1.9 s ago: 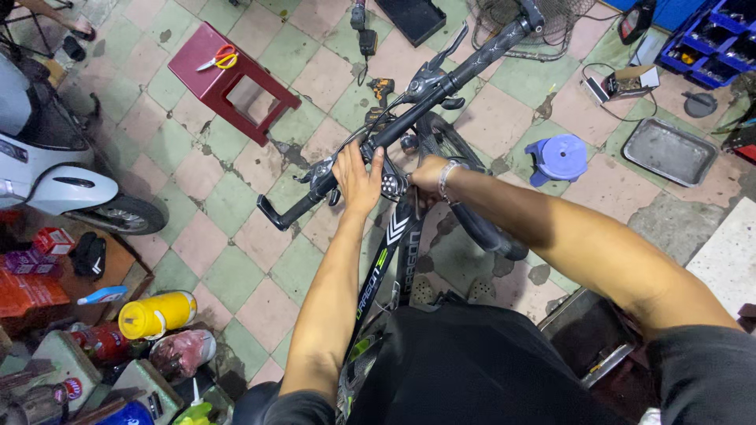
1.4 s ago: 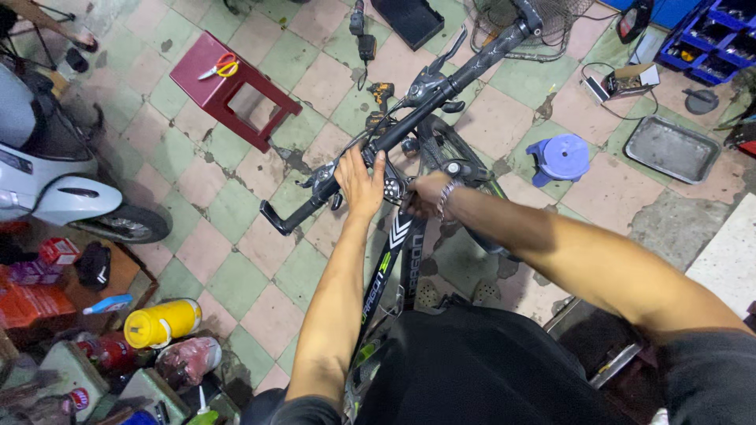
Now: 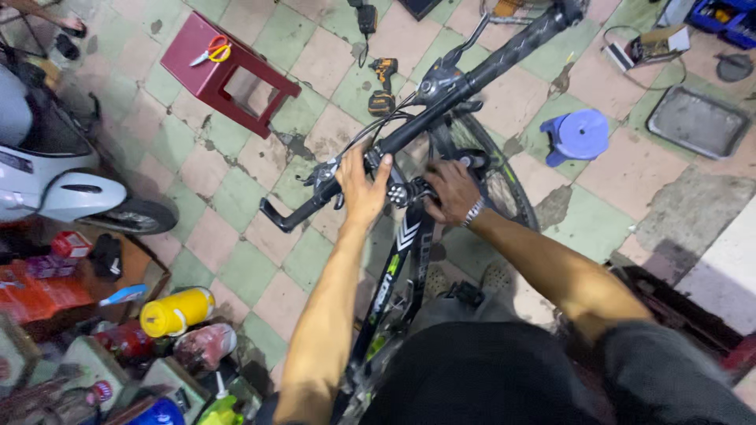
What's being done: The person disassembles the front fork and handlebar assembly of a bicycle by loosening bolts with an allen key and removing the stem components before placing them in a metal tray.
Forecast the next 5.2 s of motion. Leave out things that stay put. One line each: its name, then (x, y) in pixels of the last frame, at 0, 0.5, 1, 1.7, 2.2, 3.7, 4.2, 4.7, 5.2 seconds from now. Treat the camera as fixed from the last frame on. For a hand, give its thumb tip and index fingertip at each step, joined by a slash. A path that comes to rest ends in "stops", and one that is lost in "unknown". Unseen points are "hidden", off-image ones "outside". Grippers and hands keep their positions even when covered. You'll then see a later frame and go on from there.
silver allen key: (430, 192) (428, 188) (431, 184) (436, 208) (427, 188) (432, 172) (429, 182) (442, 184) (446, 183)
black bicycle with green lettering: (409, 234) (406, 231) (406, 233) (401, 238) (397, 240) (388, 226) (399, 228) (399, 242) (399, 242)
left hand: (388, 158)/(366, 138) (390, 157)/(367, 137) (389, 155)/(366, 137) (389, 157)/(365, 139) (388, 157)/(363, 139) (389, 153)/(363, 134) (393, 159)/(369, 139) (422, 222)/(423, 212) (429, 196)/(435, 193)
right hand: (428, 199)/(427, 174) (427, 194)/(425, 185) (435, 189)/(429, 180) (424, 181)/(435, 201) (424, 181)/(427, 193) (427, 161)/(437, 155) (443, 191)/(430, 180) (462, 164)/(460, 151) (463, 164)/(461, 154)

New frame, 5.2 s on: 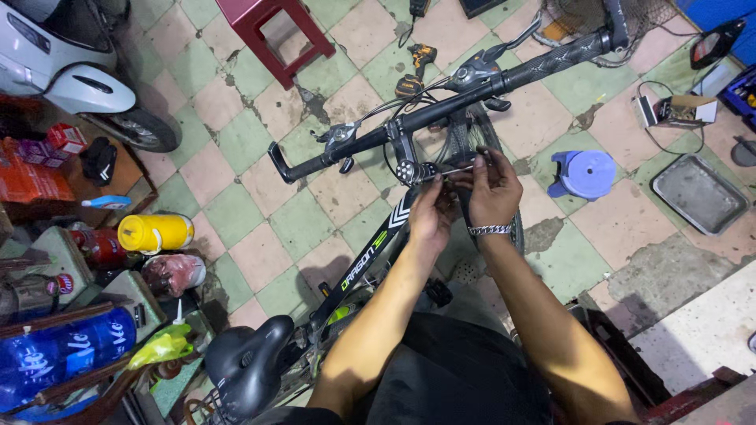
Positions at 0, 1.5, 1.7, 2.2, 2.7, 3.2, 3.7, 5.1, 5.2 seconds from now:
left hand: (436, 180)/(442, 179) (424, 175)/(434, 175) (428, 177)/(436, 176) (426, 175)/(435, 174) (426, 179)/(435, 177) (425, 181)/(436, 180) (428, 183)/(436, 181) (421, 183)/(433, 180) (421, 183)/(432, 181)
right hand: (479, 157)/(479, 147) (483, 139)/(486, 163) (475, 152)/(467, 158) (485, 165)/(481, 155) (488, 156)/(481, 180) (483, 161)/(475, 171) (486, 171)/(478, 186) (473, 178)/(471, 166) (472, 195)/(466, 161)

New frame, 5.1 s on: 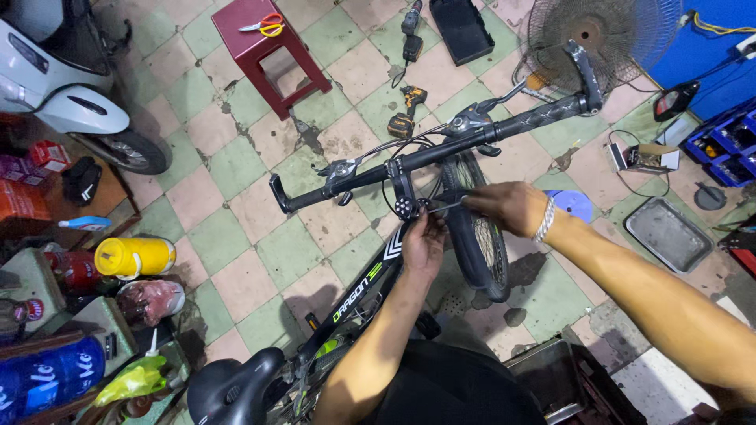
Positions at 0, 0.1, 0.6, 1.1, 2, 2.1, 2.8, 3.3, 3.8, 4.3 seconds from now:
silver allen key: (446, 207) (452, 207) (453, 205) (455, 206) (451, 205) (452, 205) (450, 206) (448, 201) (451, 199) (471, 192)
left hand: (420, 212)/(431, 210) (420, 212)/(431, 210) (420, 212)/(430, 210) (421, 213)/(430, 210) (422, 213)/(431, 210) (421, 214)/(430, 210) (421, 212)/(430, 210) (416, 209)/(427, 208) (439, 207)/(438, 185) (442, 206)/(441, 192)
right hand: (472, 209)/(470, 198) (472, 224)/(467, 192) (483, 210)/(467, 190) (478, 191)/(468, 210) (479, 203)/(472, 223) (481, 202)/(476, 222) (480, 199)/(473, 202) (482, 200)/(473, 190) (469, 169)/(477, 185) (461, 193)/(466, 192)

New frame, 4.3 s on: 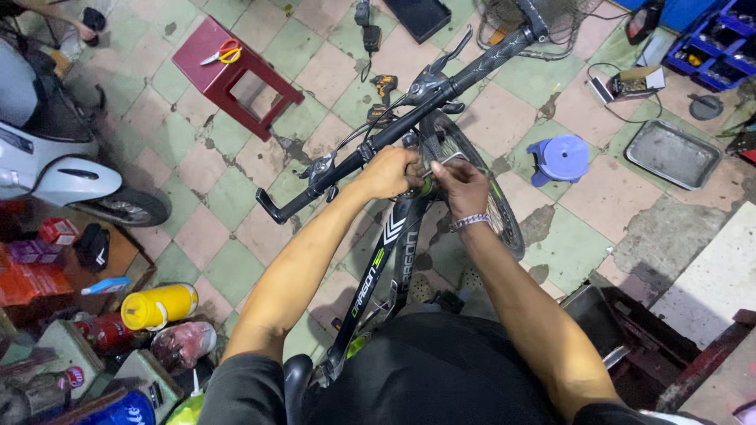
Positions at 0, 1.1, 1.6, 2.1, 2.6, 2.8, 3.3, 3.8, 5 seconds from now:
silver allen key: (446, 163) (445, 178) (452, 174) (456, 188) (396, 217) (377, 213) (378, 217) (387, 238) (354, 170)
left hand: (421, 183)/(416, 171) (419, 200)/(411, 186) (412, 199)/(408, 188) (410, 198)/(409, 183) (357, 207)/(364, 208) (372, 216)/(377, 211) (374, 209)/(375, 204) (375, 210)/(383, 217) (367, 188)/(379, 193)
right hand: (437, 166)/(442, 164) (445, 171)/(445, 161) (452, 166)/(452, 159) (448, 197)/(452, 200) (394, 235)/(401, 226) (376, 229)/(383, 220) (384, 227)/(392, 223) (389, 255)/(396, 259) (362, 219)/(361, 205)

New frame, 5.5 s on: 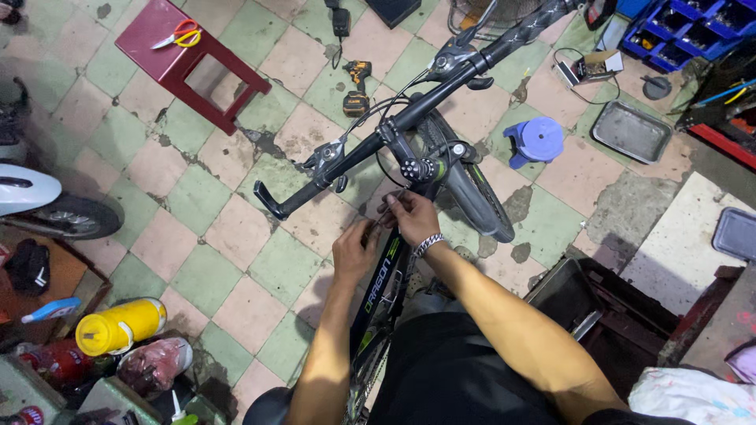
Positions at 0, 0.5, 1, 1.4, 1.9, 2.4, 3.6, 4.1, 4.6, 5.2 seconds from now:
silver allen key: (383, 217) (376, 203) (384, 203) (380, 201) (377, 205) (377, 202) (379, 206) (374, 209) stops
left hand: (377, 229)/(372, 220) (359, 217)/(354, 200) (361, 215)/(367, 222) (356, 220)/(358, 230) (358, 207)/(355, 225) (362, 217)/(361, 211) (353, 214)/(361, 219) (356, 222)/(355, 222) (349, 207)/(367, 224) (356, 222)/(356, 225)

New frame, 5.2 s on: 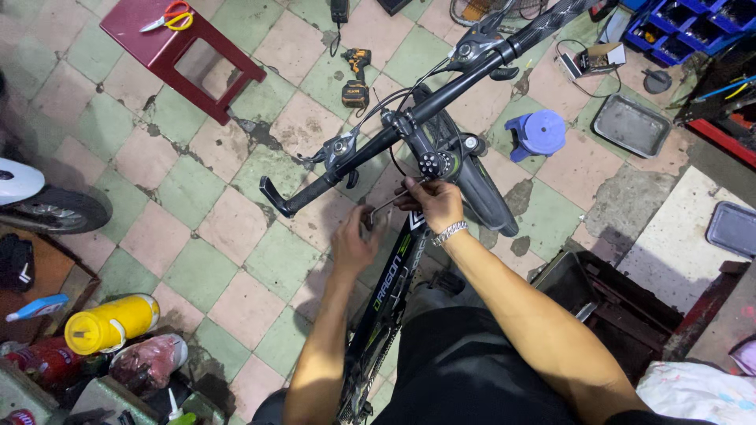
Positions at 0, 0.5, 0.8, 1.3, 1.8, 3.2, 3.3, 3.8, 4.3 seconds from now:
silver allen key: (391, 202) (395, 200) (395, 199) (393, 201) (392, 197) (415, 190) (416, 193) hidden hidden
left hand: (375, 216)/(373, 219) (369, 199)/(379, 210) (372, 205)/(376, 213) (363, 204)/(368, 218) (367, 204)/(375, 213) (434, 192)/(421, 181) (434, 192)/(424, 183) (420, 206)/(416, 205) (497, 242)/(499, 246)
right hand: (409, 179)/(403, 188) (413, 179)/(407, 188) (413, 178)/(407, 187) (413, 176)/(408, 187) (411, 175)/(409, 185) (409, 199)/(409, 195) (409, 199)/(409, 196) (400, 228)/(400, 226) (596, 322)/(601, 317)

